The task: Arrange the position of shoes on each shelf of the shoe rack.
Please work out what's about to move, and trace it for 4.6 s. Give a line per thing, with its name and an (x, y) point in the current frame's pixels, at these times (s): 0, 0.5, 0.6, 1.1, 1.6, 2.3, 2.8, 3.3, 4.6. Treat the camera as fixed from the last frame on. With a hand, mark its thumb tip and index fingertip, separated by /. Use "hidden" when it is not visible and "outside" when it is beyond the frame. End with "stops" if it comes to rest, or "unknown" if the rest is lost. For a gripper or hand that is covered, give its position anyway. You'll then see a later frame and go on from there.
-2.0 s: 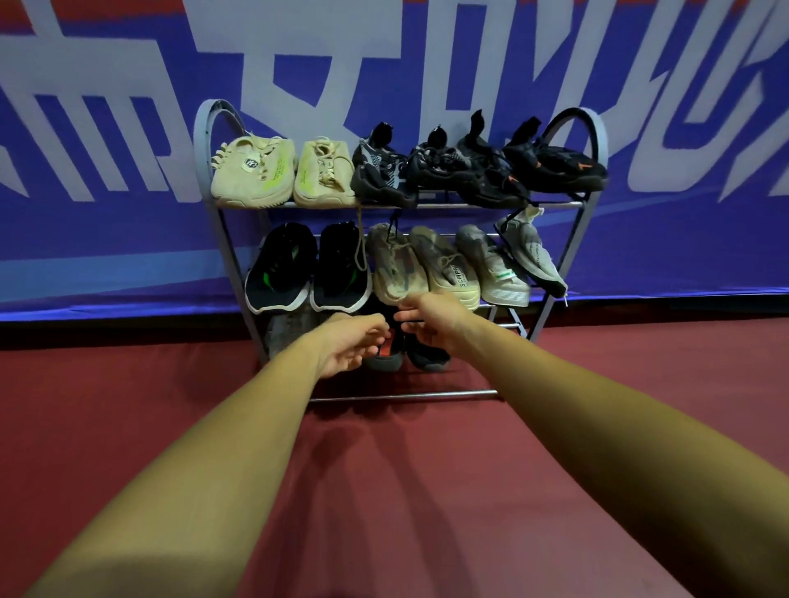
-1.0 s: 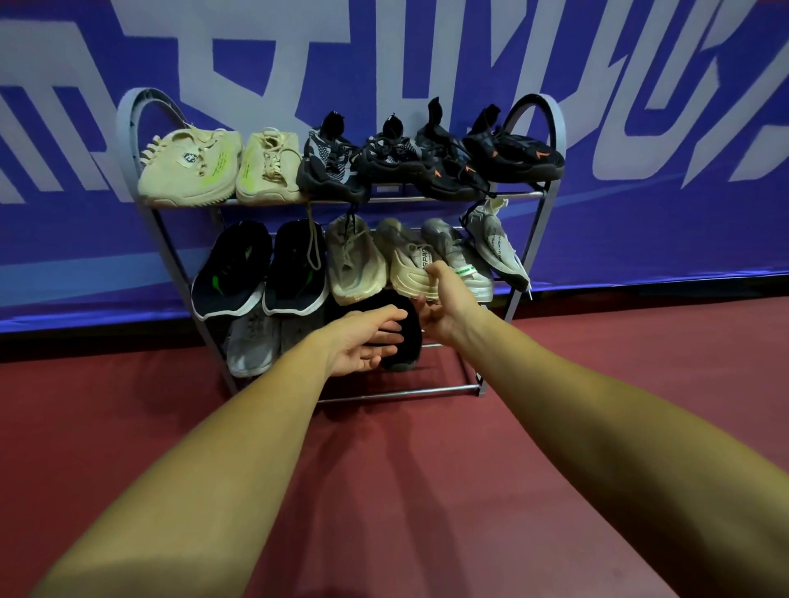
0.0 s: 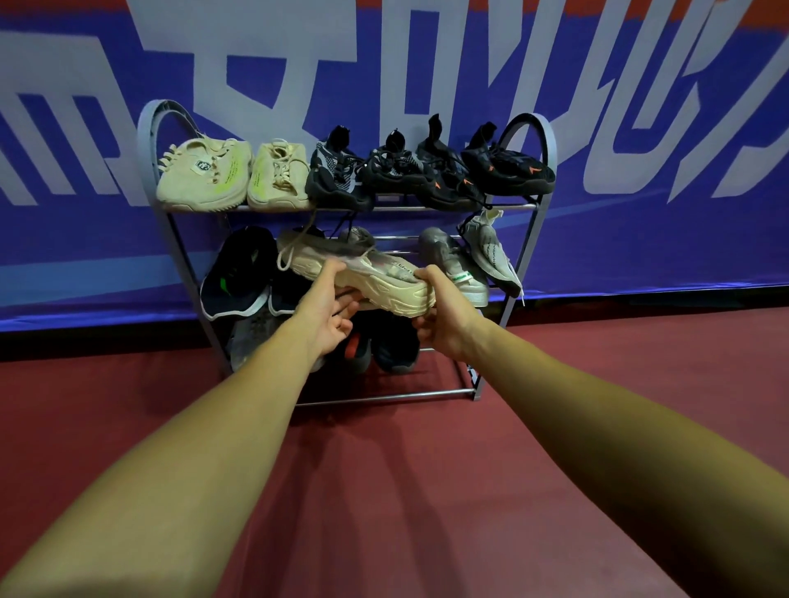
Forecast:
beige chunky sneaker: (360, 271) (367, 267) (375, 268) (391, 255) (402, 255) (406, 254) (418, 256) (418, 259) (439, 256)
beige chunky sneaker: (357, 242) (357, 242) (357, 242) (357, 242) (357, 242) (357, 242) (375, 259) (371, 258) (365, 264)
left hand: (350, 266)/(359, 284) (348, 259)/(360, 277) (320, 256)/(338, 276) (343, 287)/(341, 282) (371, 282)/(376, 289) (385, 286)/(383, 303) (369, 302)/(373, 301) (373, 294)/(373, 301) (450, 289)/(446, 306)
right hand: (411, 276)/(412, 294) (419, 267)/(423, 279) (428, 265)/(432, 279) (423, 254)/(418, 263) (390, 275)/(408, 271) (412, 290)/(420, 285) (422, 290)/(425, 289) (418, 294)/(420, 296) (475, 278)/(469, 285)

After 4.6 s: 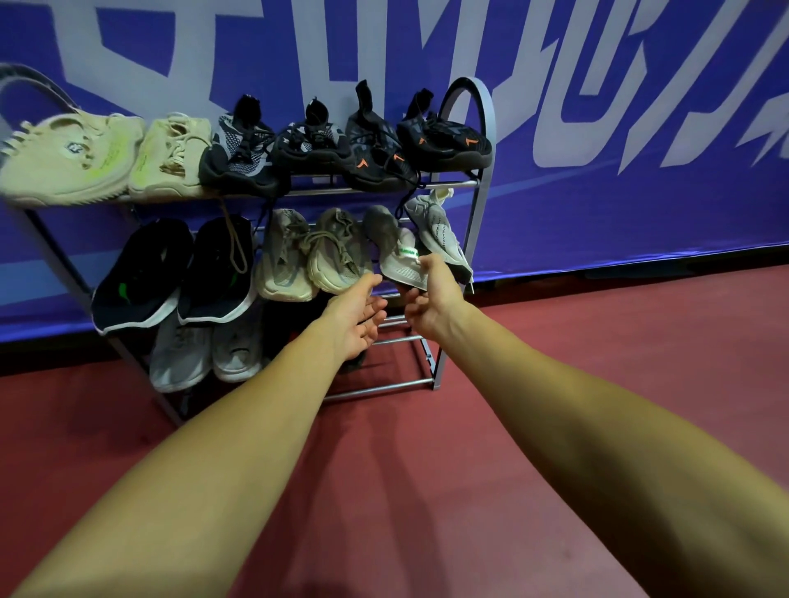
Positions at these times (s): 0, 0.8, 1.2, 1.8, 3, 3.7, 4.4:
white sneaker with green heel stripes: (397, 248) (335, 242) (345, 250) (341, 239) (360, 243) (395, 241) (395, 245)
left hand: (387, 281)/(384, 299) (355, 242)/(350, 271) (323, 248)/(325, 269) (251, 227)/(302, 255) (376, 246)/(355, 267) (406, 274)/(387, 274) (424, 284)/(410, 287)
right hand: (414, 266)/(409, 274) (369, 255)/(366, 270) (379, 248)/(366, 275) (397, 261)/(397, 260) (431, 271)/(426, 268) (448, 272)/(433, 288) (452, 283)/(456, 290)

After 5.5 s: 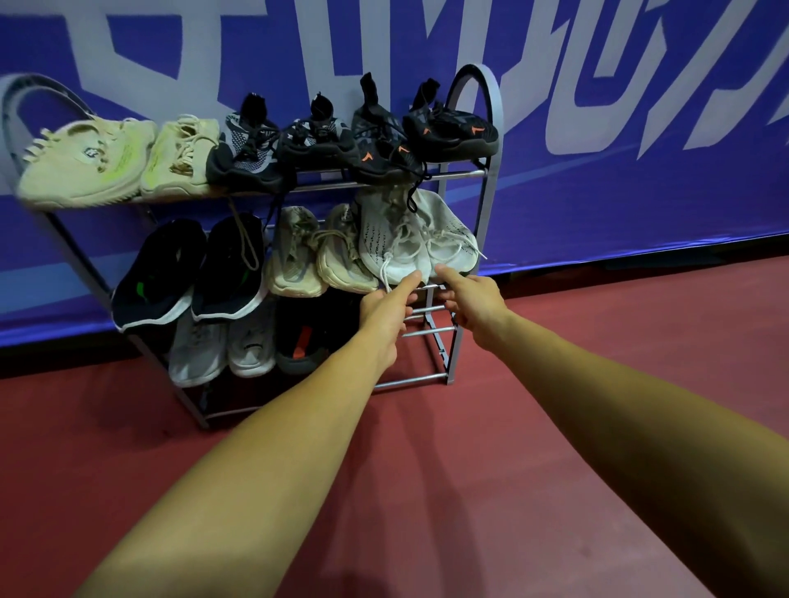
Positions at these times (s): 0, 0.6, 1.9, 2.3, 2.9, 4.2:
white lace-up sneaker: (251, 344) (251, 344) (241, 341) (240, 340) (274, 341) (241, 343)
left hand: (421, 272)/(416, 286) (298, 331)/(302, 348) (246, 354)/(249, 364) (203, 369)/(200, 377) (236, 342)/(240, 348) (250, 348)/(246, 349)
right hand: (438, 266)/(436, 284) (358, 313)/(362, 338) (295, 349)/(300, 366) (263, 324)/(258, 340) (291, 346)/(289, 352) (267, 369)/(266, 367)

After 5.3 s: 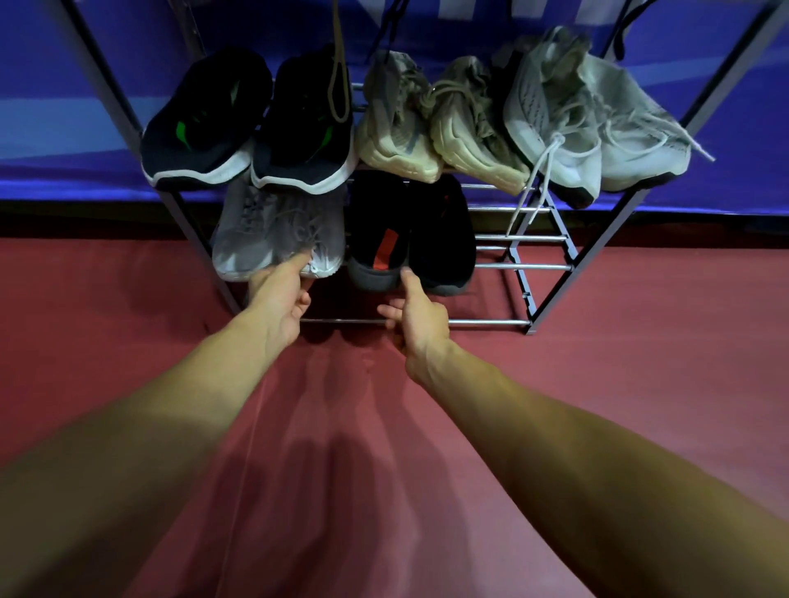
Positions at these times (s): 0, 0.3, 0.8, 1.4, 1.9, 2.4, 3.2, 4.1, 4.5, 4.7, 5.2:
black shoe with red heel tab: (378, 232) (378, 232) (378, 232) (388, 238) (386, 247) (410, 259) (427, 241) (415, 250) (400, 235) stops
black shoe with gray sole: (441, 234) (447, 234) (460, 230) (465, 231) (462, 218) (462, 218) (462, 218) (462, 218) (462, 218) (462, 218) (461, 232)
left hand: (314, 257)/(303, 258) (317, 268)/(310, 264) (367, 259)/(366, 276) (380, 274)/(379, 280) (355, 279)/(357, 286) (337, 258)/(354, 279) (406, 233)/(399, 249) (406, 240)/(387, 239) (404, 275)/(400, 272) (383, 267)/(380, 263) (397, 280)/(386, 269)
right hand: (402, 270)/(385, 303) (429, 274)/(423, 291) (449, 277)/(449, 283) (453, 281)/(450, 279) (435, 250)/(411, 279) (461, 232)/(454, 253) (457, 246)/(447, 262) (455, 286)/(455, 293) (408, 272)/(396, 278) (431, 262)/(405, 286) (451, 287)/(446, 284)

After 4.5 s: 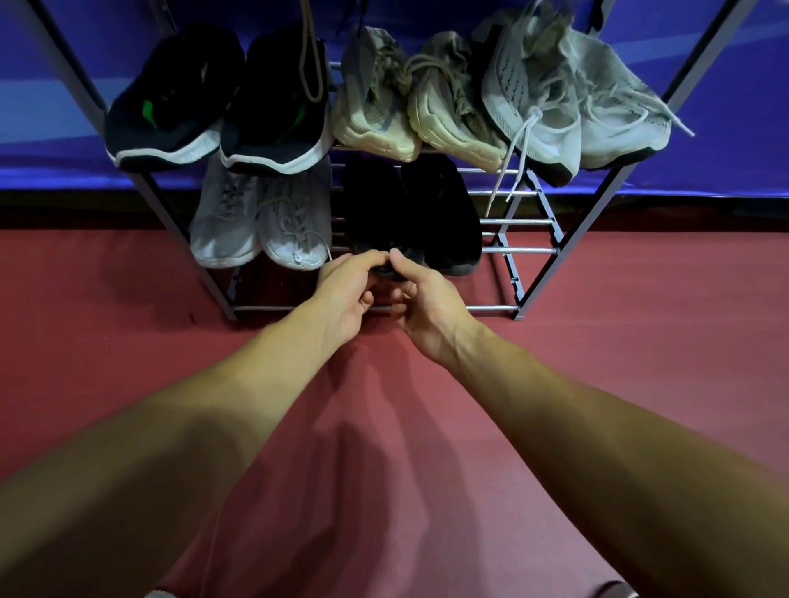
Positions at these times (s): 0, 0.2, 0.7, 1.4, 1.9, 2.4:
left hand: (387, 259)/(382, 255) (367, 251)/(363, 247) (381, 264)/(371, 254) (366, 243)/(364, 250) (311, 253)/(309, 253) (321, 256)/(320, 265)
right hand: (389, 255)/(379, 262) (414, 245)/(389, 270) (436, 271)/(431, 268) (403, 255)/(393, 276) (385, 260)/(384, 265) (372, 255)/(372, 266)

